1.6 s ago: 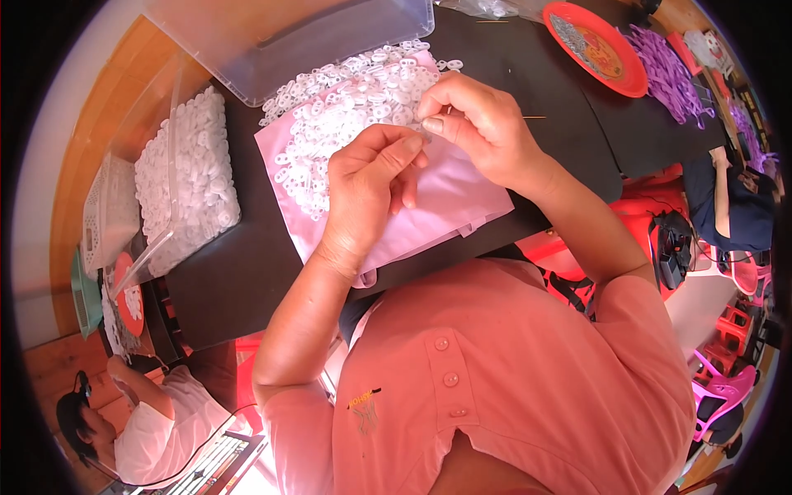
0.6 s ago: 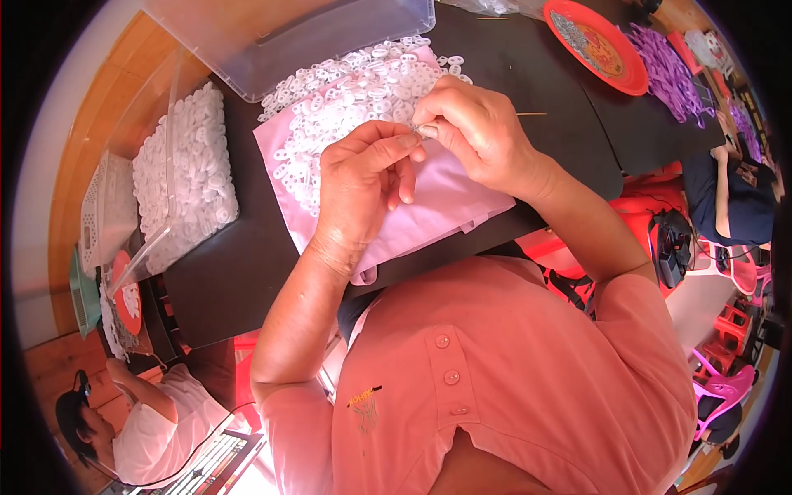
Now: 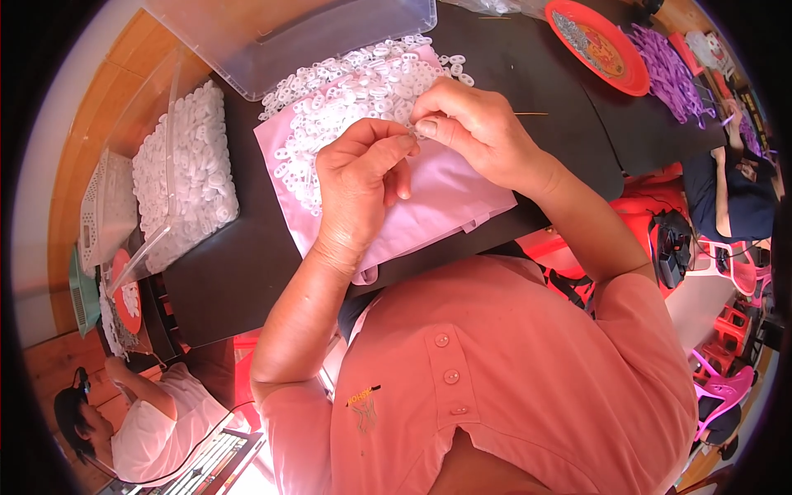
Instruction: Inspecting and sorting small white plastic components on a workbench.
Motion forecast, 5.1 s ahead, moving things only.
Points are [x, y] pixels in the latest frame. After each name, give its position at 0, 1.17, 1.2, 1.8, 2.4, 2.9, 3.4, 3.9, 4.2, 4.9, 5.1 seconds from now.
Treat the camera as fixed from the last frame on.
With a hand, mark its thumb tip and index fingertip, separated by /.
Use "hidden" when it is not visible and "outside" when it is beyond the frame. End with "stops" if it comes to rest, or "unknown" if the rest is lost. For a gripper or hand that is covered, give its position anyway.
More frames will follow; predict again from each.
left hand: [403, 139]/[408, 138] [407, 145]/[408, 147] [407, 145]/[408, 147] [402, 147]/[408, 150] [379, 167]/[417, 133] [297, 386]/[507, 306] [173, 381]/[401, 283] [253, 389]/[395, 297] [419, 139]/[411, 122] [415, 136]/[406, 131] [408, 132]/[403, 134]
right hand: [427, 125]/[426, 115] [427, 135]/[426, 133] [427, 136]/[425, 133] [429, 135]/[425, 131] [441, 97]/[439, 90] [438, 94]/[435, 88] [442, 101]/[439, 95] [444, 95]/[439, 95] [445, 98]/[440, 106] [435, 119]/[432, 128] [434, 122]/[431, 131]

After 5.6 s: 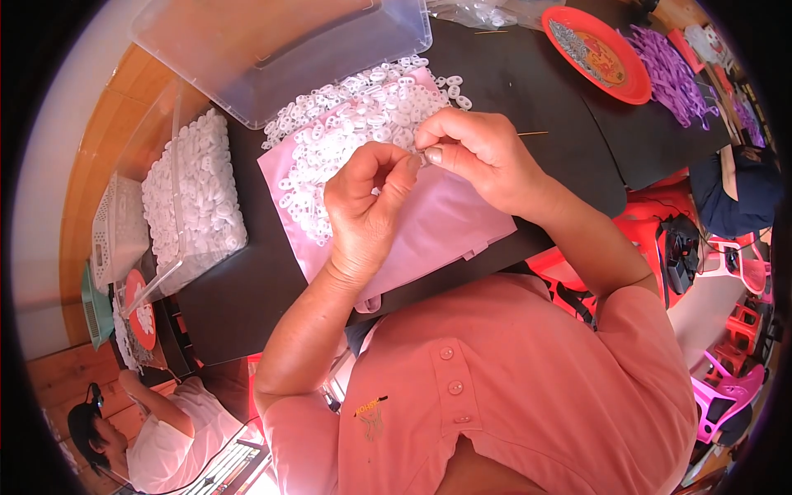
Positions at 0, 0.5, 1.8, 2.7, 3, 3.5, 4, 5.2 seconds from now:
left hand: [412, 162]/[404, 165] [413, 164]/[406, 166] [410, 162]/[403, 162] [421, 185]/[424, 181] [420, 184]/[425, 177] [417, 188]/[416, 176] [418, 186]/[411, 176] [400, 157]/[399, 153]
right hand: [433, 152]/[428, 144] [435, 161]/[432, 150] [428, 156]/[426, 147] [473, 130]/[465, 127] [465, 136]/[454, 134] [452, 138]/[445, 136] [447, 151]/[442, 147] [443, 141]/[435, 137]

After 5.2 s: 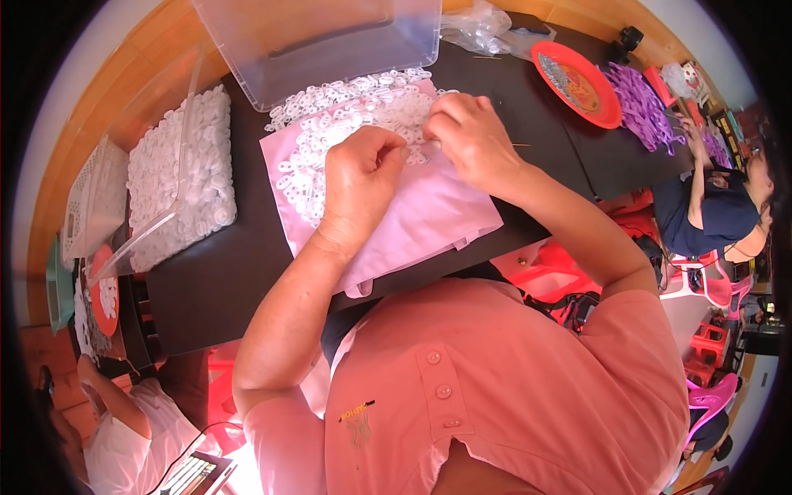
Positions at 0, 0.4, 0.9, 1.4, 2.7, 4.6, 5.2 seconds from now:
left hand: [401, 151]/[400, 148] [391, 129]/[399, 137] [381, 132]/[390, 135] [430, 138]/[426, 136] [407, 124]/[403, 119] [397, 127]/[396, 124] [376, 118]/[379, 122]
right hand: [439, 144]/[433, 139] [412, 132]/[412, 125] [400, 132]/[397, 127] [450, 60]/[442, 60] [420, 111]/[416, 111] [425, 120]/[419, 116] [426, 101]/[425, 98]

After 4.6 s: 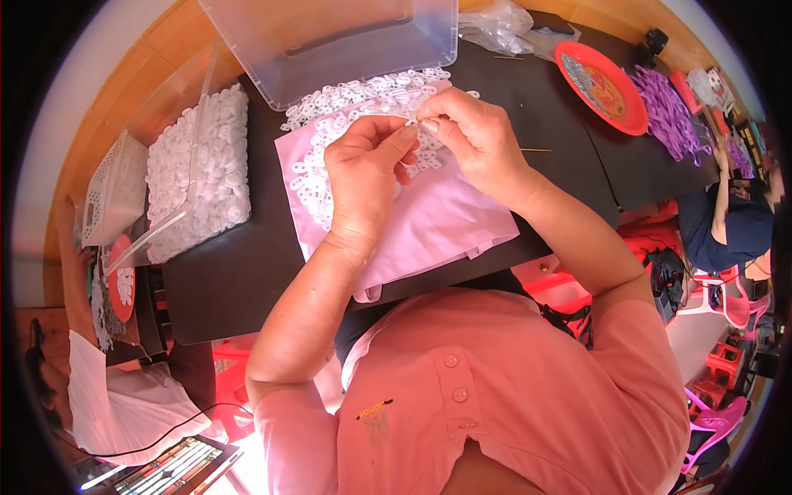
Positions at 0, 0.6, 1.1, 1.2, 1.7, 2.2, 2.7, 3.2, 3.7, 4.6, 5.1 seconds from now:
white oval plastic piece with holes: hidden hidden hidden hidden [456, 138] [421, 111] [418, 110] [412, 114] [421, 124] [424, 150] [427, 146]
left hand: [409, 129]/[409, 125] [388, 119]/[392, 123] [389, 115]/[391, 120] [389, 115]/[391, 119] [402, 122]/[399, 122] [396, 120]/[397, 120] [396, 123]/[395, 125] [397, 125]/[397, 128] [424, 137]/[412, 113] [437, 167]/[422, 133] [443, 171]/[425, 128]
right hand: [438, 122]/[432, 118] [440, 102]/[440, 98] [468, 128]/[475, 127] [468, 130]/[475, 129] [464, 134]/[468, 127] [425, 107]/[427, 105] [424, 106]/[420, 102] [420, 112]/[415, 109] [431, 113]/[420, 99] [433, 134]/[436, 153] [437, 132]/[436, 147]

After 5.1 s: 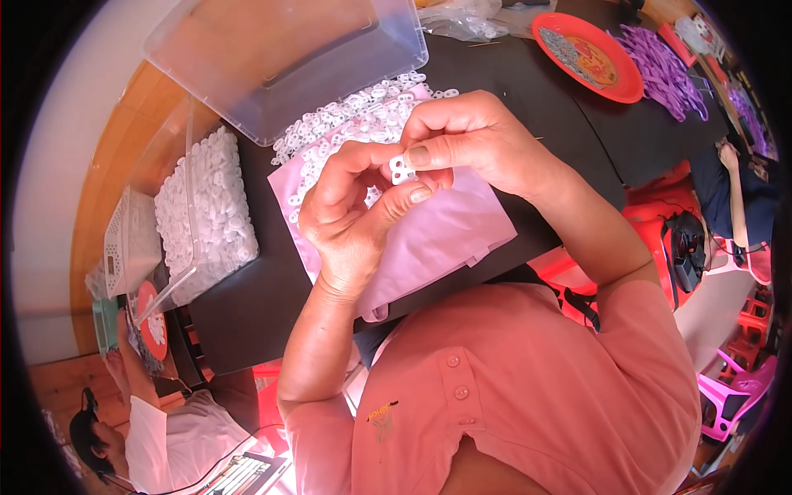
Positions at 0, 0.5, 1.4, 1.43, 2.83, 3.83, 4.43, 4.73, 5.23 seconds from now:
white oval plastic piece with holes: [402, 170] [400, 176] [397, 175] [399, 173] [397, 160] [370, 162] hidden hidden hidden
left hand: [424, 190]/[396, 152] [422, 197]/[398, 160] [420, 192]/[395, 162] [420, 190]/[393, 160] [410, 174]/[393, 149] [366, 169]/[375, 156] [425, 174]/[428, 170] [410, 173]/[411, 169] [423, 161]/[423, 157]
right hand: [408, 154]/[413, 167] [406, 165]/[418, 178] [403, 166]/[416, 180] [403, 164]/[417, 177] [405, 143]/[410, 162] [468, 166]/[460, 162] [484, 178]/[471, 173] stops

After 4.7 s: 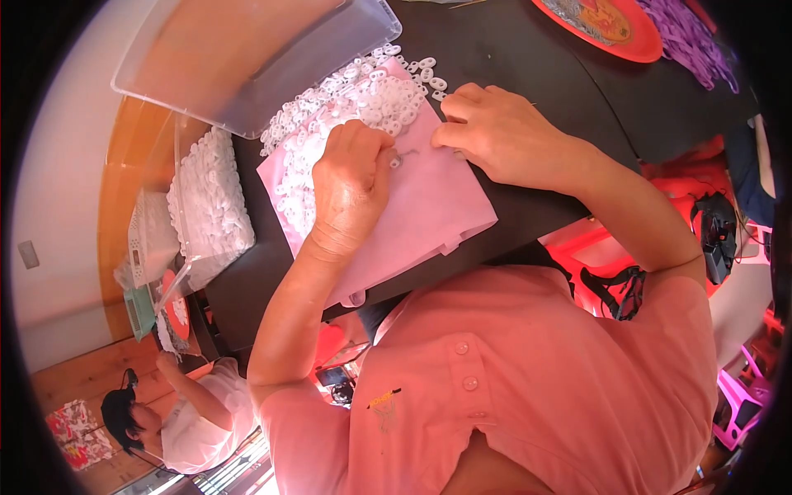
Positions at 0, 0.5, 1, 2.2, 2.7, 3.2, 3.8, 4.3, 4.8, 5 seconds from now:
left hand: [386, 154]/[383, 150] [402, 139]/[400, 135] [401, 147]/[399, 141] [378, 152]/[388, 152] [380, 152]/[394, 157] [405, 171]/[407, 162] [414, 156]/[406, 153] [417, 156]/[409, 155] [418, 167]/[418, 162] [417, 167]/[413, 159]
right hand: [467, 150]/[455, 146] [466, 149]/[456, 142] [465, 150]/[454, 142] [401, 142]/[398, 135] [403, 144]/[398, 138] [437, 118]/[429, 117] [439, 129]/[432, 123] [439, 126]/[431, 119] [426, 125]/[423, 118] [424, 116]/[422, 114]

